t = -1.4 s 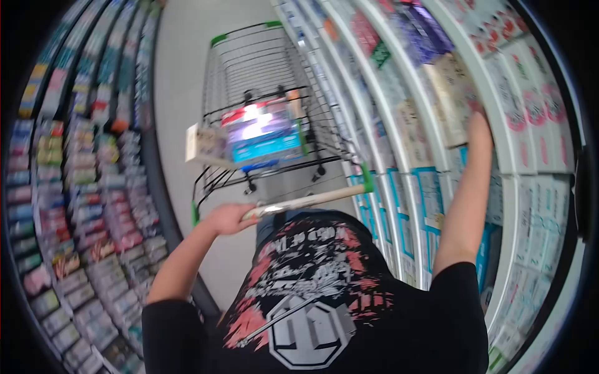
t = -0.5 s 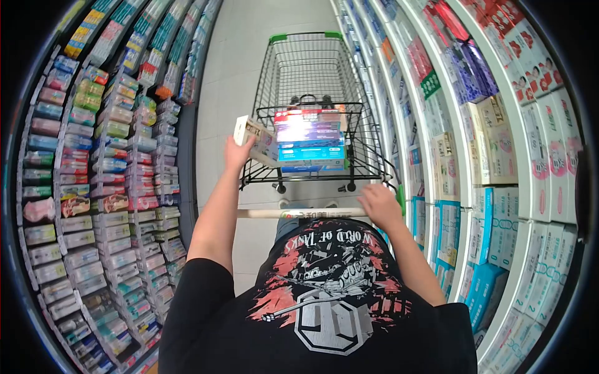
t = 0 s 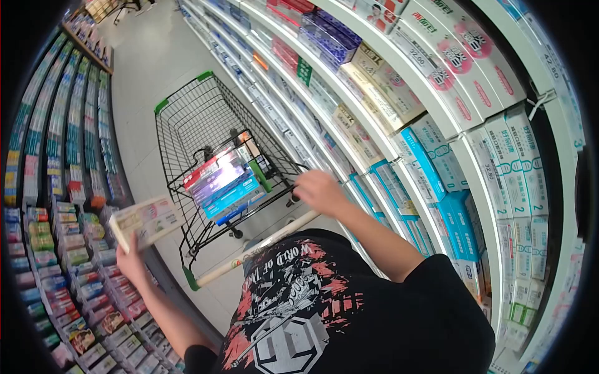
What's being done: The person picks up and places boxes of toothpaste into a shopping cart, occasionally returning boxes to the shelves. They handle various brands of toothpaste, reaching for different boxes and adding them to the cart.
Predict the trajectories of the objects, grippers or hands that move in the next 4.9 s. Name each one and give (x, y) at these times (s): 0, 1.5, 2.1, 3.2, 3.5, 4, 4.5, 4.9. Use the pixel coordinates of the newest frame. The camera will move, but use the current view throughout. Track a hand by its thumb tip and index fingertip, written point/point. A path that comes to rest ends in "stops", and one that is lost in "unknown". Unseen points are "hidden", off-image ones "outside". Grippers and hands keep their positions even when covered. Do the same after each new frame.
cream toothpaste box: (148, 222) (373, 69) (373, 74) (375, 74) (374, 73) (381, 79) stops
left hand: (130, 234)/(129, 233) (188, 235)/(185, 243) (190, 237)/(184, 242) (189, 238)/(184, 242) (190, 237)/(185, 242) (181, 235)/(176, 236) (207, 187)/(190, 171) (214, 194)/(198, 183)
right hand: (298, 193)/(301, 188) (387, 108)/(401, 82) (391, 94)/(403, 87) (396, 84)/(406, 76) (397, 82)/(408, 77) (291, 209)/(291, 206) (290, 212)/(299, 214) (289, 214)/(299, 216)

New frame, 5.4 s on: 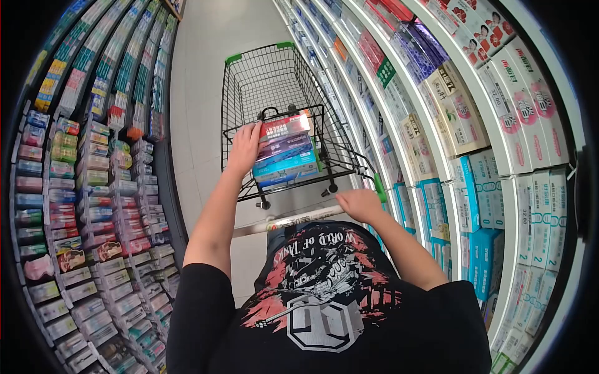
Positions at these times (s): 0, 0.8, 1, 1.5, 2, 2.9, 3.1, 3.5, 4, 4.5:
shopping cart with green corners: (279, 133) (277, 128) (274, 125) (270, 112) (263, 77) (259, 40) stops
red toothpaste box: (284, 128) (310, 184) (325, 165) (313, 162) (301, 112) (297, 64) (316, 50) (387, 6) (396, 9) (401, 9)
left hand: (264, 143)/(258, 122) (288, 195)/(275, 165) (268, 210)/(258, 211) (258, 202)/(254, 212) (247, 153)/(242, 165) (265, 93)/(254, 110) (265, 91)/(253, 106) (264, 88)/(251, 101) stops
right hand: (338, 197)/(344, 202) (331, 199)/(328, 178) (341, 188)/(347, 165) (331, 180)/(337, 161) (315, 126)/(323, 109) (302, 69)/(312, 57) (316, 54)/(331, 45) (383, 13)/(394, 1) (394, 9)/(409, 8) (396, 6)/(413, 5)

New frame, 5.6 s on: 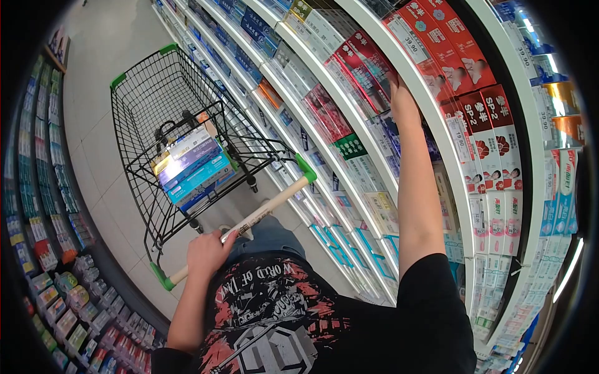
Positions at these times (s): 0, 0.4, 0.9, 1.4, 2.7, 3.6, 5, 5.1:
shopping cart with green corners: (187, 148) (187, 148) (185, 148) (183, 153) (201, 158) stops
purple toothpaste box: (189, 160) (189, 160) (189, 160) (189, 160) (186, 188) (410, 149) (415, 136) (416, 135)
left hand: (234, 233)/(218, 246) (234, 233)/(218, 246) (234, 233)/(219, 246) (237, 232)/(221, 244) (157, 204)/(163, 203) (253, 240)/(242, 227) (249, 242)/(240, 232) (249, 241)/(240, 231)
right hand: (388, 72)/(398, 62) (382, 76)/(397, 65) (380, 76)/(399, 66) (295, 168)/(295, 152) (250, 206)/(252, 188) (420, 186)/(438, 174) (422, 167)/(434, 152) (427, 167)/(437, 151)

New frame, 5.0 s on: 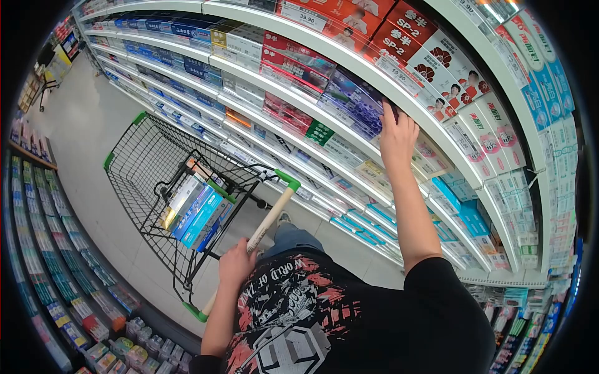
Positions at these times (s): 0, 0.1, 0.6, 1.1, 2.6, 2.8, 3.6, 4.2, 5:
shopping cart with green corners: (189, 198) (189, 198) (189, 196) (188, 197) (179, 203) (175, 206) (176, 194) (168, 199) (163, 201)
white and gold toothpaste box: (181, 201) (181, 201) (181, 201) (181, 201) (181, 201) (181, 201) (189, 206) (227, 197) (230, 219)
left hand: (257, 251)/(246, 245) (257, 250)/(246, 244) (257, 250)/(247, 245) (257, 249)/(247, 245) (259, 251)/(249, 246) (251, 245)/(245, 239) (197, 230)/(182, 224) (244, 235)/(213, 216) (230, 281)/(220, 293)
right hand: (381, 119)/(385, 100) (385, 117)/(386, 97) (371, 113)/(380, 92) (372, 110)/(380, 93) (348, 121)/(349, 104) (280, 193)/(274, 185) (260, 215)/(263, 213) (228, 220)/(228, 198) (251, 219)/(232, 207)

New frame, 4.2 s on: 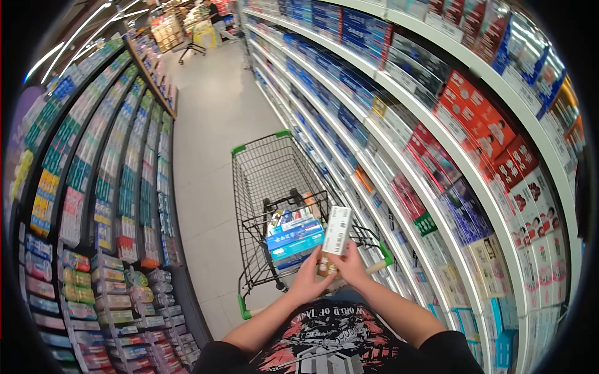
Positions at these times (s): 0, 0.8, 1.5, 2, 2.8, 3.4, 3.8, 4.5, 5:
shopping cart with green corners: (288, 213) (280, 212) (270, 186) (262, 158) (271, 143) (254, 138) (246, 138) (251, 138) (266, 139)
white and gold toothpaste box: (334, 239) (324, 257) (308, 215) (294, 182) (355, 125) (386, 97) (388, 97) (392, 100) (393, 101)
left hand: (333, 274)/(319, 247) (294, 302)/(276, 306) (274, 250)/(263, 268) (259, 216)/(252, 230) (254, 189)/(247, 205) (253, 184)/(249, 198) stops
right hand: (327, 256)/(336, 241) (343, 266)/(336, 249) (322, 227)/(319, 207) (304, 189)/(304, 175) (361, 136)/(367, 118) (385, 112)/(391, 97) (387, 106)/(396, 98) (393, 104)/(401, 107) (397, 108)/(402, 108)

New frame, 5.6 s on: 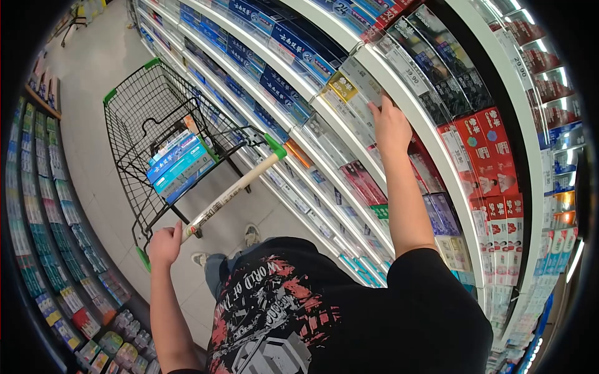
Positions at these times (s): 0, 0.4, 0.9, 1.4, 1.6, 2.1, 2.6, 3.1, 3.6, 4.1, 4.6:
shopping cart with green corners: (171, 148) (175, 150) (175, 150) (184, 147) (184, 147) (184, 147) (175, 150) stops
white and gold toothpaste box: (364, 82) (366, 86) (302, 133) (276, 175) (269, 181) (271, 195) (351, 77) (355, 75) (364, 83) stops
left hand: (179, 223)/(177, 241) (180, 223)/(177, 242) (180, 222)/(179, 243) (261, 226)/(239, 193) (251, 226)/(237, 204) (254, 234)/(234, 194) (204, 230)/(192, 229) (198, 228)/(190, 229) stops
right hand: (371, 104)/(383, 90) (371, 112)/(384, 98) (330, 149)/(339, 120) (262, 203)/(258, 168) (262, 215)/(257, 188) (301, 202)/(285, 172) (356, 101)/(372, 83) (364, 89)/(376, 81) (362, 100)/(383, 87) stops

